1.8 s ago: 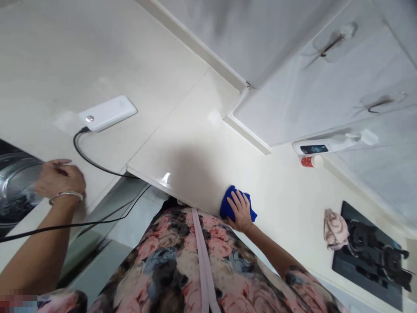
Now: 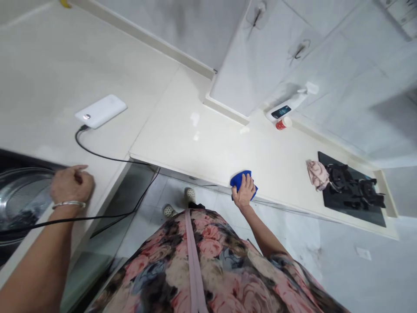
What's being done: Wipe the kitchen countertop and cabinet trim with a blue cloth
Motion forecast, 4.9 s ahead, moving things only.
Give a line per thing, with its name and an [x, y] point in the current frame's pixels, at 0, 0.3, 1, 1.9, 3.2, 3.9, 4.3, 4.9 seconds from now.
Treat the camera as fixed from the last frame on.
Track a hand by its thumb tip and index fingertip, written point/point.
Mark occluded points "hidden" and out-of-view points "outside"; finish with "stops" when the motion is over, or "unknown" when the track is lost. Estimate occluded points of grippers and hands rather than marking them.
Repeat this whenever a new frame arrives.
blue cloth: [243, 184] [209, 174] [166, 157] [132, 142] [136, 146] [207, 166] [173, 136] [148, 146]
right hand: [234, 186]/[243, 174] [199, 177]/[205, 162] [159, 170]/[151, 152] [124, 152]/[115, 136] [131, 158]/[116, 145] [206, 178]/[195, 166] [170, 148]/[160, 135] [142, 156]/[131, 140]

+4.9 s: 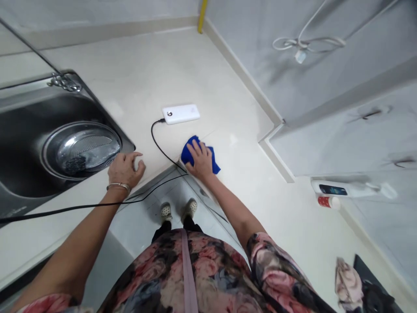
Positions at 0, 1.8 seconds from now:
blue cloth: [198, 155] [229, 185]
right hand: [189, 160]/[189, 143] [217, 192]/[222, 175]

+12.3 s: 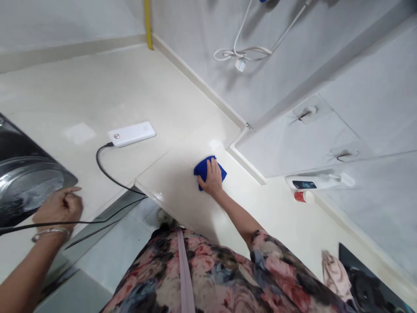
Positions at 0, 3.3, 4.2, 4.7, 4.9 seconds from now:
blue cloth: [209, 172] [225, 200] [51, 233] [78, 215] [78, 221]
right hand: [200, 176]/[208, 161] [222, 204]/[226, 194] [78, 248]/[62, 236] [172, 201]/[168, 188] [172, 200]/[169, 187]

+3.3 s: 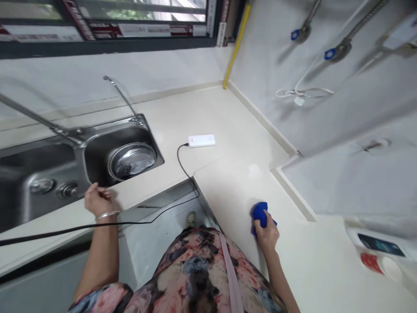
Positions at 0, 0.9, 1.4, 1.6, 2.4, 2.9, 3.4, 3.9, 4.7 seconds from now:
blue cloth: [262, 217] [150, 184] [159, 182] [157, 185] [156, 186] [171, 178] [169, 180] [179, 173] [173, 178]
left hand: [102, 187]/[103, 180] [107, 200]/[109, 198] [160, 176]/[158, 168] [160, 185]/[157, 174] [167, 191]/[164, 176] [182, 179]/[183, 168] [177, 183]/[182, 175] [189, 177]/[193, 171] [184, 181]/[188, 175]
right hand: [258, 219]/[263, 211] [158, 200]/[153, 188] [215, 196]/[215, 184] [215, 196]/[216, 184] [216, 195]/[216, 185] stops

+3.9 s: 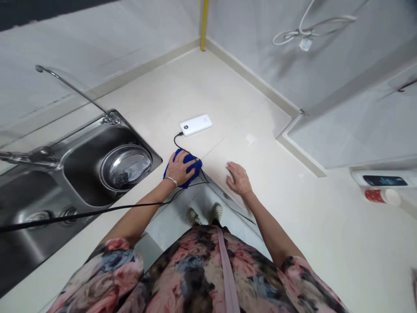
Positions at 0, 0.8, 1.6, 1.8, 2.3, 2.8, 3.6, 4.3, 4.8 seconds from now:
blue cloth: [183, 168] [178, 174] [171, 180] [174, 178] [172, 180] [150, 199] [177, 173] [102, 243] [119, 226]
left hand: [194, 169]/[197, 161] [191, 174]/[193, 166] [183, 181]/[186, 173] [186, 179]/[190, 171] [183, 181]/[187, 174] [164, 199]/[169, 189] [187, 170]/[187, 162] [116, 236]/[105, 218] [132, 224]/[125, 202]

